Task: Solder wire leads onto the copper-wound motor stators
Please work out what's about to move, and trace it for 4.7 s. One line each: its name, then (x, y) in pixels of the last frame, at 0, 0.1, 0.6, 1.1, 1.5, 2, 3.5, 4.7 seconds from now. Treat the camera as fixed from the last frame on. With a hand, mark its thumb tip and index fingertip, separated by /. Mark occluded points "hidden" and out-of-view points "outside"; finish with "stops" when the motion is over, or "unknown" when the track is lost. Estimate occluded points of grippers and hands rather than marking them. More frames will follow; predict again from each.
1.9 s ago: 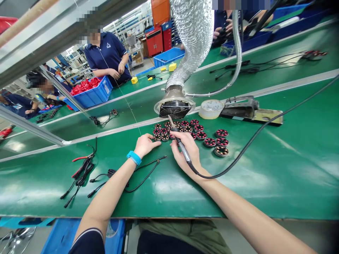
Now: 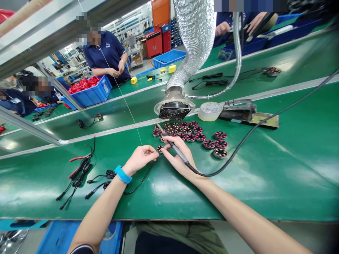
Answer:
grey soldering iron: (176, 150) (176, 149) (175, 148) (170, 155) (173, 152) (174, 151) (187, 146) (161, 145)
left hand: (161, 154)/(157, 156) (161, 151)/(158, 156) (161, 149)/(158, 153) (162, 157)/(160, 160) (160, 152)/(158, 155) (156, 146)/(154, 149) stops
right hand: (164, 148)/(162, 139) (163, 148)/(162, 139) (162, 148)/(162, 138) (160, 151)/(155, 144) (162, 149)/(158, 141) (163, 145)/(160, 139) (170, 141)/(167, 143) (156, 144)/(147, 137)

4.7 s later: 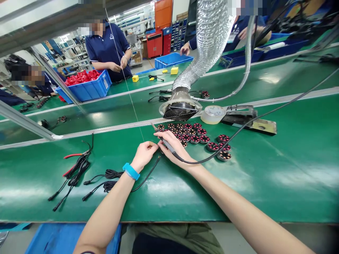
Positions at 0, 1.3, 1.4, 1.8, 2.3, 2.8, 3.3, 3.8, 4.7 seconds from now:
grey soldering iron: (167, 145) (171, 145) (170, 145) (176, 146) (195, 145) (194, 144) (197, 143) (185, 147) (169, 149)
right hand: (161, 143)/(153, 135) (164, 146)/(156, 136) (163, 146)/(156, 136) (166, 143)/(160, 134) (177, 141)/(173, 145) (178, 140)/(173, 145) (180, 138)/(176, 143) (171, 138)/(167, 137) (162, 146)/(155, 137)

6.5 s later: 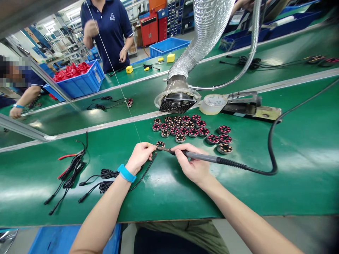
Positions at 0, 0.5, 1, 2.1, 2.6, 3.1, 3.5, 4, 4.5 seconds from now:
grey soldering iron: (197, 156) (200, 155) (199, 155) (169, 149) (173, 146) (172, 147) (168, 145) (183, 139) (172, 141)
copper-wound motor stator: (160, 145) (160, 145) (160, 145) (161, 145) (164, 142) (163, 143) (160, 142) (139, 129) (139, 129)
coiled black wire lead: (108, 174) (108, 174) (108, 174) (107, 174) (106, 174) (107, 174) (107, 173) (119, 170) (103, 169)
thin silver solder wire: (129, 111) (131, 112) (131, 112) (129, 111) (127, 107) (126, 107) (121, 101) (107, 105) (102, 110)
left hand: (156, 147)/(155, 151) (157, 147)/(156, 152) (158, 147)/(156, 152) (157, 145)/(155, 151) (155, 143)/(151, 148) (159, 144)/(154, 146) (156, 141)/(151, 144) (132, 127)/(133, 131) (120, 135)/(126, 137)
right hand: (176, 149)/(172, 152) (177, 147)/(173, 151) (177, 146)/(173, 148) (163, 149)/(154, 137) (164, 147)/(158, 134) (164, 147)/(158, 134) (161, 145)/(157, 133) (180, 135)/(174, 124) (172, 141)/(162, 130)

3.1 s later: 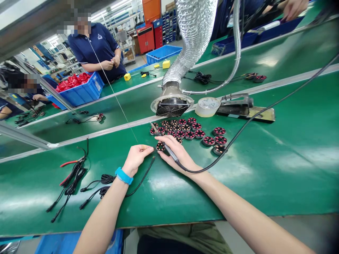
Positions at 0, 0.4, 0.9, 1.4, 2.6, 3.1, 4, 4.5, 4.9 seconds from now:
grey soldering iron: (169, 151) (166, 149) (180, 142) (169, 145) (166, 159) (167, 155) (166, 155) (166, 156) (169, 155)
copper-wound motor stator: (160, 147) (157, 146) (137, 134) stops
copper-wound motor stator: (162, 137) (162, 137) (162, 137) (162, 137) (157, 154) (158, 153) (156, 153) stops
coiled black wire lead: (108, 179) (107, 178) (119, 175) (105, 174) stops
coiled black wire lead: (104, 192) (104, 192) (104, 192) (104, 192) (94, 188) (98, 185) (98, 183) (100, 183) (102, 182)
thin silver solder wire: (124, 114) (119, 109) (107, 112) (101, 118) (111, 117) (109, 116) (117, 113) (126, 115) (127, 118)
left hand: (157, 148)/(153, 150) (154, 145)/(150, 148) (131, 133)/(132, 136) (119, 141)/(125, 142) (147, 162)/(141, 153) (143, 150)/(139, 152) (140, 147)/(138, 148) (151, 155)/(145, 156) (158, 161)/(151, 159)
right hand: (161, 150)/(155, 138) (159, 149)/(154, 137) (177, 139)/(170, 128) (170, 145)/(159, 134) (159, 158)/(152, 147) (159, 156)/(153, 144) (159, 157)/(153, 144) (158, 156)/(152, 144) (157, 154)/(152, 145)

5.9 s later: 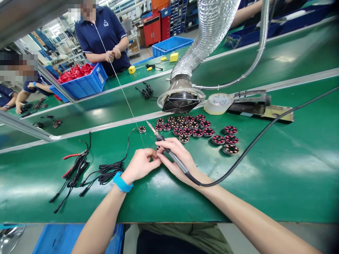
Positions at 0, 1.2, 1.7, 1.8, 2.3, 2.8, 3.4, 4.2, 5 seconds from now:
grey soldering iron: (173, 156) (192, 150) (191, 152) (191, 152) (196, 151) (192, 151) (167, 146) (166, 152) (194, 153)
thin silver solder wire: (132, 114) (123, 112) (124, 113) (124, 113) (124, 113) (124, 113) (125, 114) (127, 116) (128, 117)
left hand: (160, 160)/(158, 164) (153, 148)/(152, 149) (154, 147)/(152, 149) (154, 147)/(152, 149) (154, 147)/(152, 149) (154, 147)/(152, 149) (153, 149)/(153, 150) (154, 149)/(152, 153) (154, 152)/(152, 154)
right hand: (161, 153)/(156, 144) (173, 142)/(168, 144) (172, 145)/(168, 150) (172, 145)/(168, 150) (175, 143)/(171, 146) (173, 144)/(169, 146) (159, 147)/(151, 137) (157, 148)/(149, 142) (171, 146)/(168, 152)

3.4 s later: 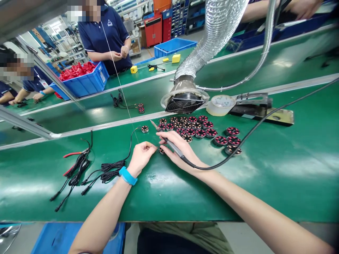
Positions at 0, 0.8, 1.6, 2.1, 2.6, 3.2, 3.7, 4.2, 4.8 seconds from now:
grey soldering iron: (172, 145) (170, 151) (199, 153) (198, 152) (202, 150) (188, 152) (177, 150) (171, 153) (171, 155)
left hand: (156, 148)/(156, 150) (157, 148)/(155, 152) (157, 151)/(155, 153) (157, 151)/(156, 154) (158, 150)/(155, 154) (157, 151)/(156, 154) (157, 152)/(157, 153) (160, 150)/(158, 153) (161, 153)/(158, 156)
right hand: (163, 146)/(156, 136) (161, 148)/(154, 141) (177, 145)/(172, 152) (176, 145)/(172, 151) (179, 143)/(175, 149) (170, 143)/(165, 141) (166, 147)/(161, 137) (163, 149)/(155, 140) (164, 152)/(154, 143)

